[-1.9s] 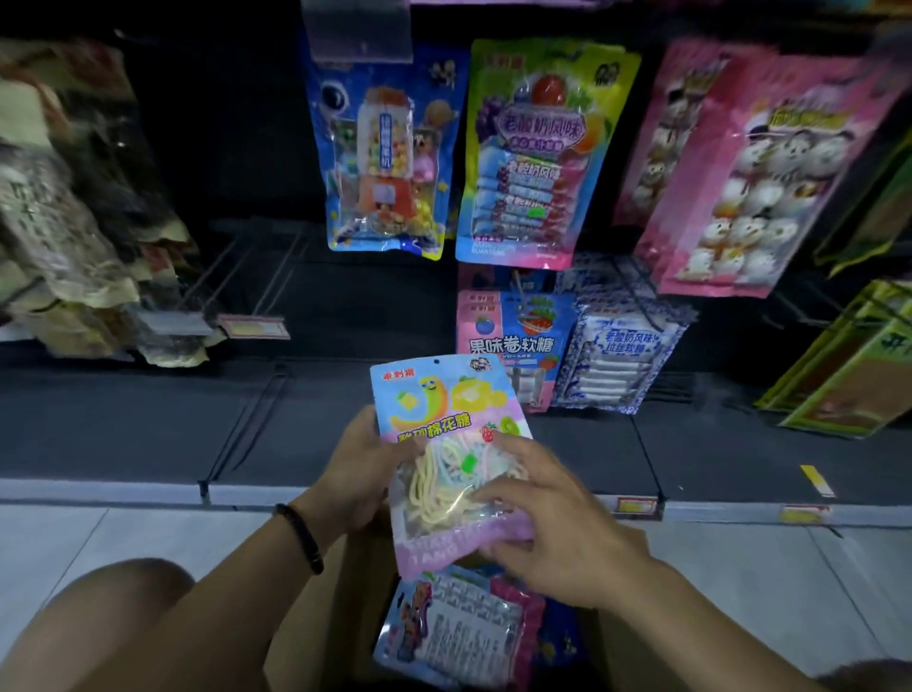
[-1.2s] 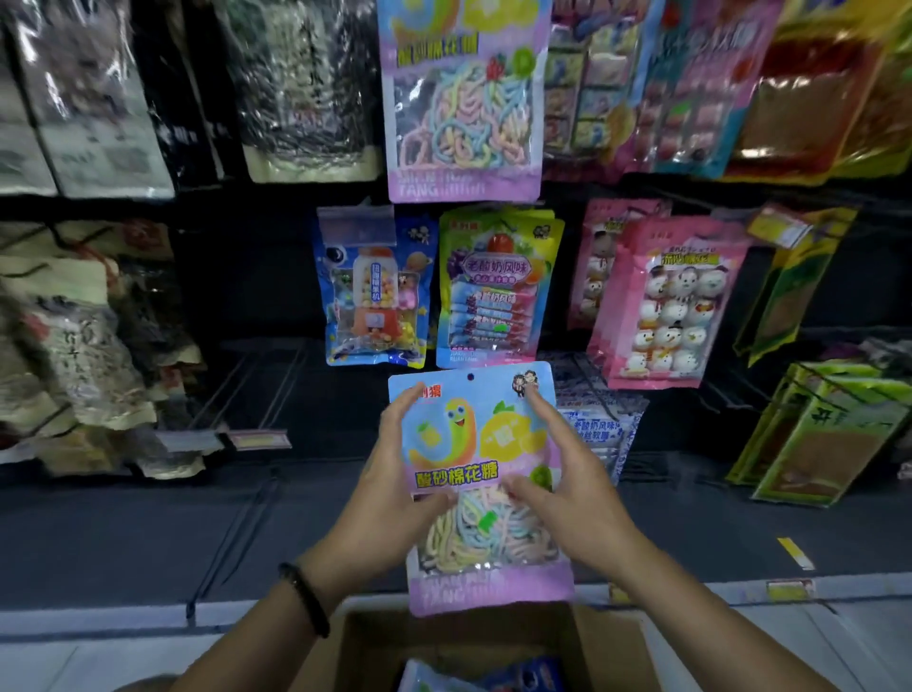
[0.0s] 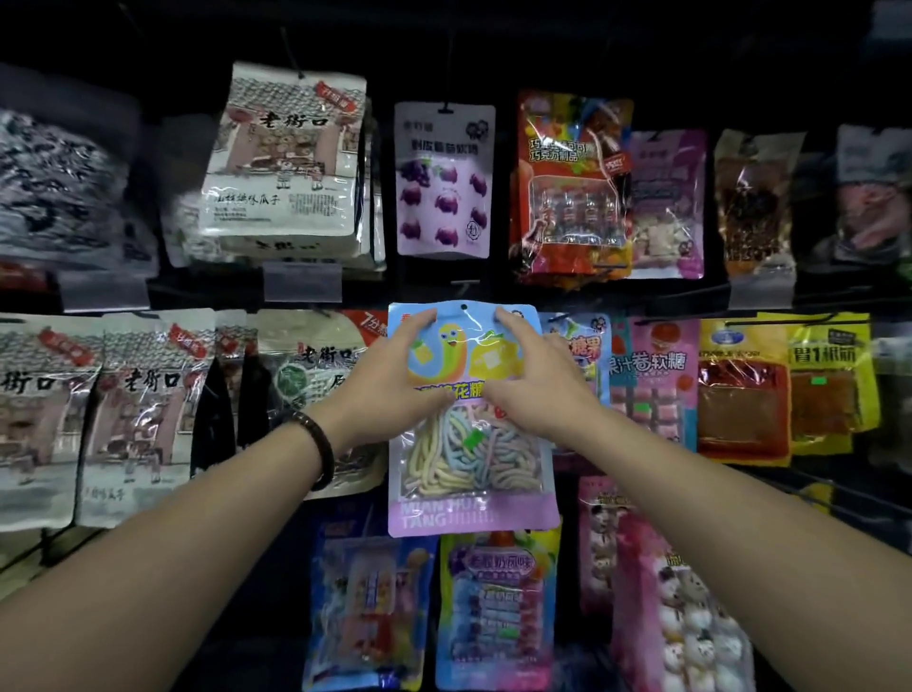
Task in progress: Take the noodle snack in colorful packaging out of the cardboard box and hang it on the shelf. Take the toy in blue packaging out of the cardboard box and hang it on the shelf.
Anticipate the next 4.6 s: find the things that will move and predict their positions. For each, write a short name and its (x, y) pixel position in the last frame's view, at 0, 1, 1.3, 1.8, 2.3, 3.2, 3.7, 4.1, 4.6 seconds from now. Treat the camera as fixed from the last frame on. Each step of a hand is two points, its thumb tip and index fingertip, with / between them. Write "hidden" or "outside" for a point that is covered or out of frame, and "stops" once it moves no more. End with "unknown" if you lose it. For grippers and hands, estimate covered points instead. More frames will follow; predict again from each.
blue and lilac noodle marshmallow bag: (470, 421) (452, 411) stops
left hand: (453, 396)/(434, 312) (440, 487)/(434, 432) outside outside outside outside outside outside (534, 671)/(526, 622)
right hand: (493, 383)/(499, 307) (514, 498)/(521, 454) outside outside outside outside outside outside outside/(659, 606)

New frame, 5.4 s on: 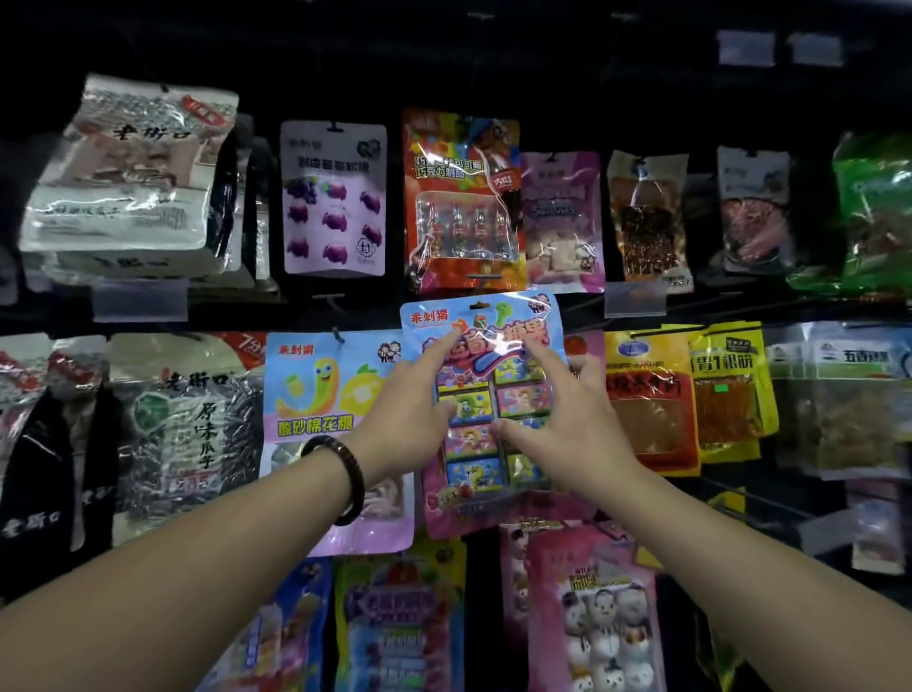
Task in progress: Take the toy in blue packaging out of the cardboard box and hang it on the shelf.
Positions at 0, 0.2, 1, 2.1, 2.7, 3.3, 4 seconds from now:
left hand: (455, 400)/(460, 319) (454, 394)/(454, 319) (437, 439)/(445, 363) outside outside outside outside
right hand: (493, 419)/(529, 331) (495, 416)/(529, 332) (485, 419)/(514, 350) outside outside outside outside

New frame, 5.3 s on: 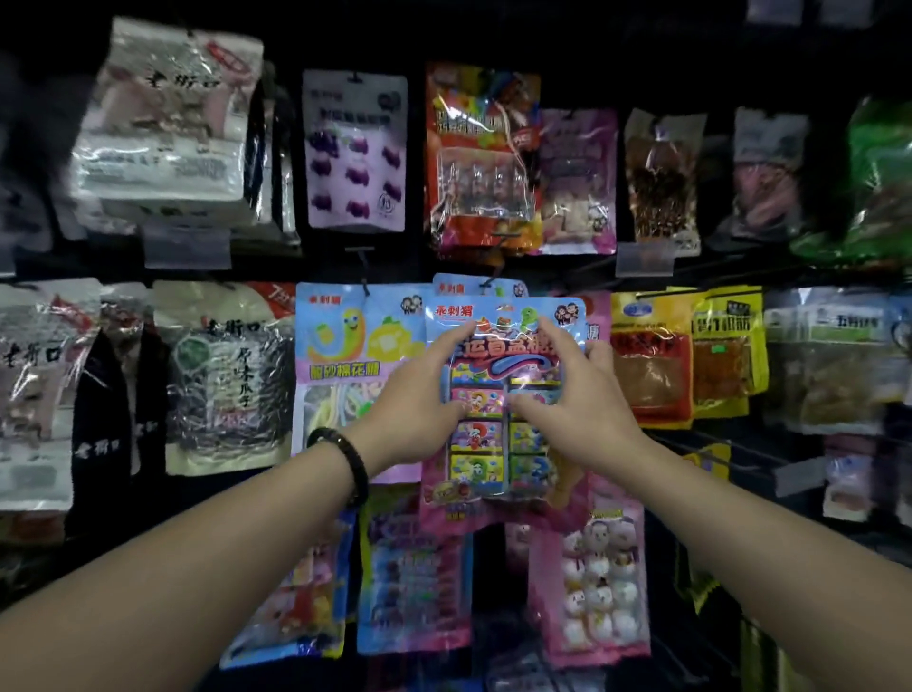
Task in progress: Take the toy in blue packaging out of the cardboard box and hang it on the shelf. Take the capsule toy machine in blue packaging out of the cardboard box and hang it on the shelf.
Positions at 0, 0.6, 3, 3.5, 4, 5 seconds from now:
blue and pink blind-box candy pack: (506, 414) (503, 377) hidden hidden hidden (496, 360)
left hand: (468, 400)/(476, 313) (460, 357)/(472, 278) outside outside outside outside
right hand: (512, 391)/(541, 311) (506, 345)/(533, 270) unknown

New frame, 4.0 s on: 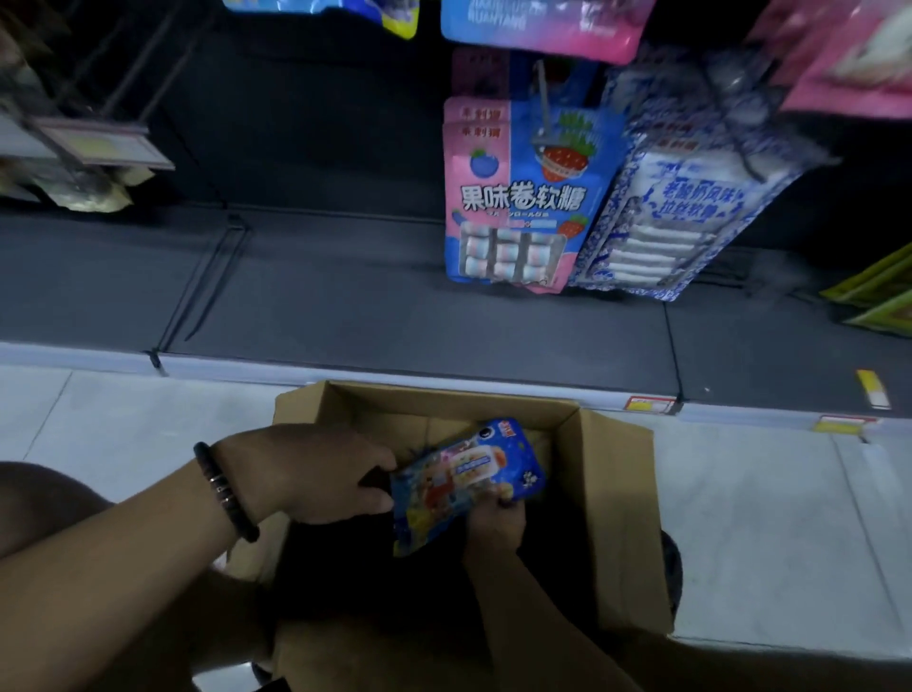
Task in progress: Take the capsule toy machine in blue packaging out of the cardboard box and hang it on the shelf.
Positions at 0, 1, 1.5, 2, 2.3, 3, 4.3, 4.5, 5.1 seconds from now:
blue capsule toy machine pack: (465, 482) (334, 247) (230, 52) outside outside outside outside outside outside
green and blue yogurt candy packs: (544, 26) (544, 26) (544, 26) (544, 26) (544, 26) (544, 26) outside outside outside
left hand: (397, 500)/(394, 476) (218, 184)/(233, 139) outside unknown
right hand: (495, 484)/(498, 485) (408, 33)/(427, 110) unknown

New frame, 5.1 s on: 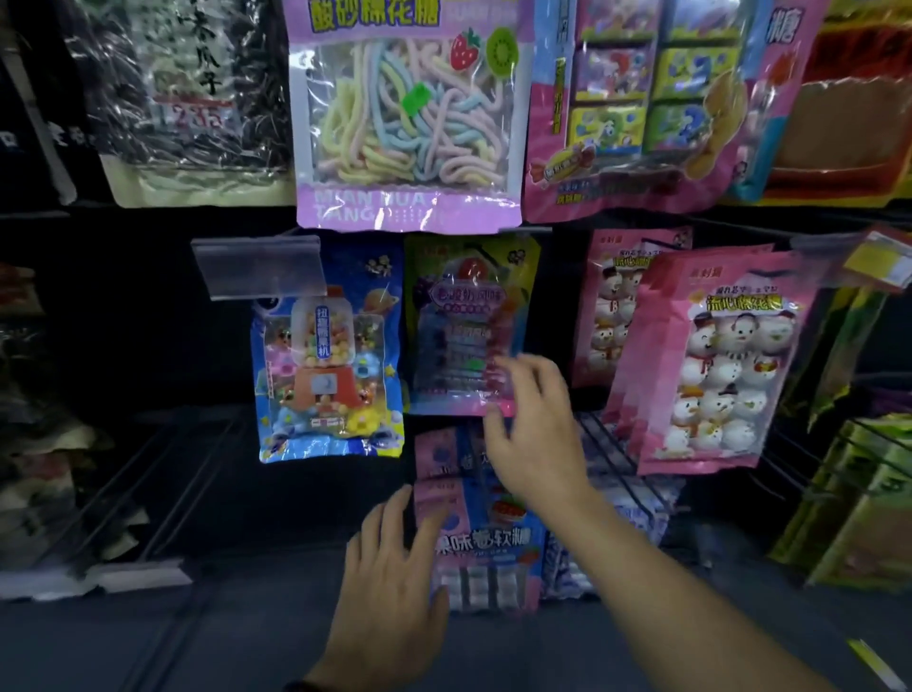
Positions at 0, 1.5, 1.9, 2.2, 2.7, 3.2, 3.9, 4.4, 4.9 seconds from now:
blue and white patterned candy packs: (613, 535) (604, 519) (603, 526) (585, 496) stops
pink snowman marshmallow packs: (717, 364) (717, 364) (717, 364) (717, 364) (717, 364) (717, 364) (701, 339) (666, 329) (665, 329)
left hand: (444, 608)/(447, 514) (550, 650)/(560, 567) (585, 626)/(596, 534) (569, 573)/(571, 486) (583, 555)/(562, 481) (658, 513)/(677, 486) (649, 406)/(704, 331) (643, 384)/(663, 314) (698, 376)/(700, 336)
right hand: (492, 402)/(499, 358) (589, 625)/(588, 600) (627, 577)/(622, 510) (604, 545)/(603, 485) (589, 557)/(599, 484) (728, 502)/(721, 522) (691, 413)/(721, 343) (672, 391)/(695, 328) (721, 388)/(711, 325)

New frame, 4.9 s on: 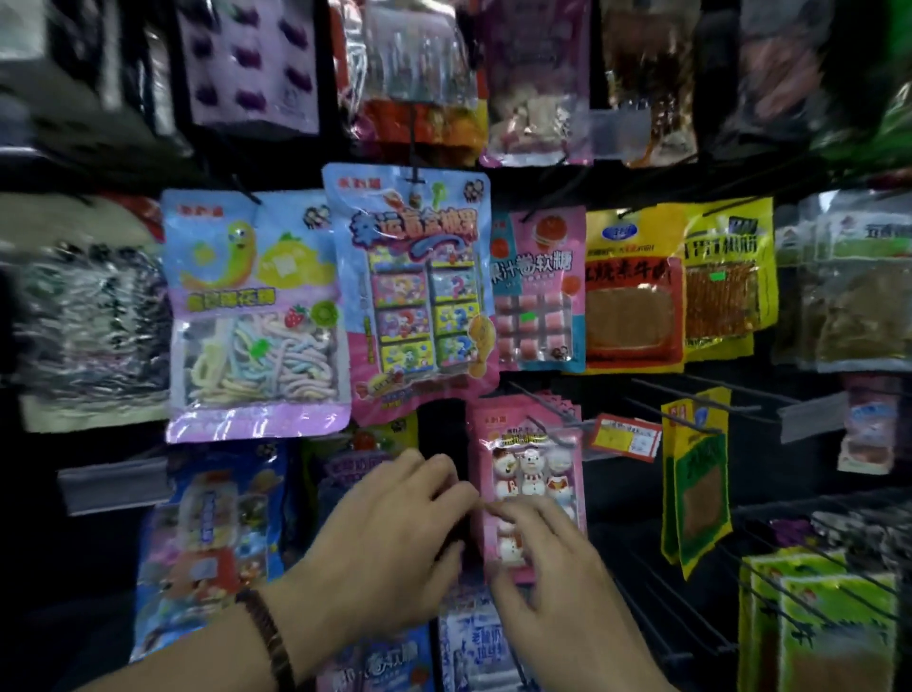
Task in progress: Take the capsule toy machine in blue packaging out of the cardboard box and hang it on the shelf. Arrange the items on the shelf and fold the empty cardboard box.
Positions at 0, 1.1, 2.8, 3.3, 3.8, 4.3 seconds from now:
blue and lilac noodle marshmallow bag: (256, 317) (244, 298) (217, 297) hidden hidden hidden
blue and pink blind-box candy pack: (416, 293) (409, 284) (376, 286) hidden hidden hidden
left hand: (463, 551)/(474, 512) (361, 341)/(374, 277) (231, 515)/(237, 452) unknown
right hand: (486, 559)/(478, 503) (389, 334)/(400, 278) (370, 479)/(389, 424) outside outside outside

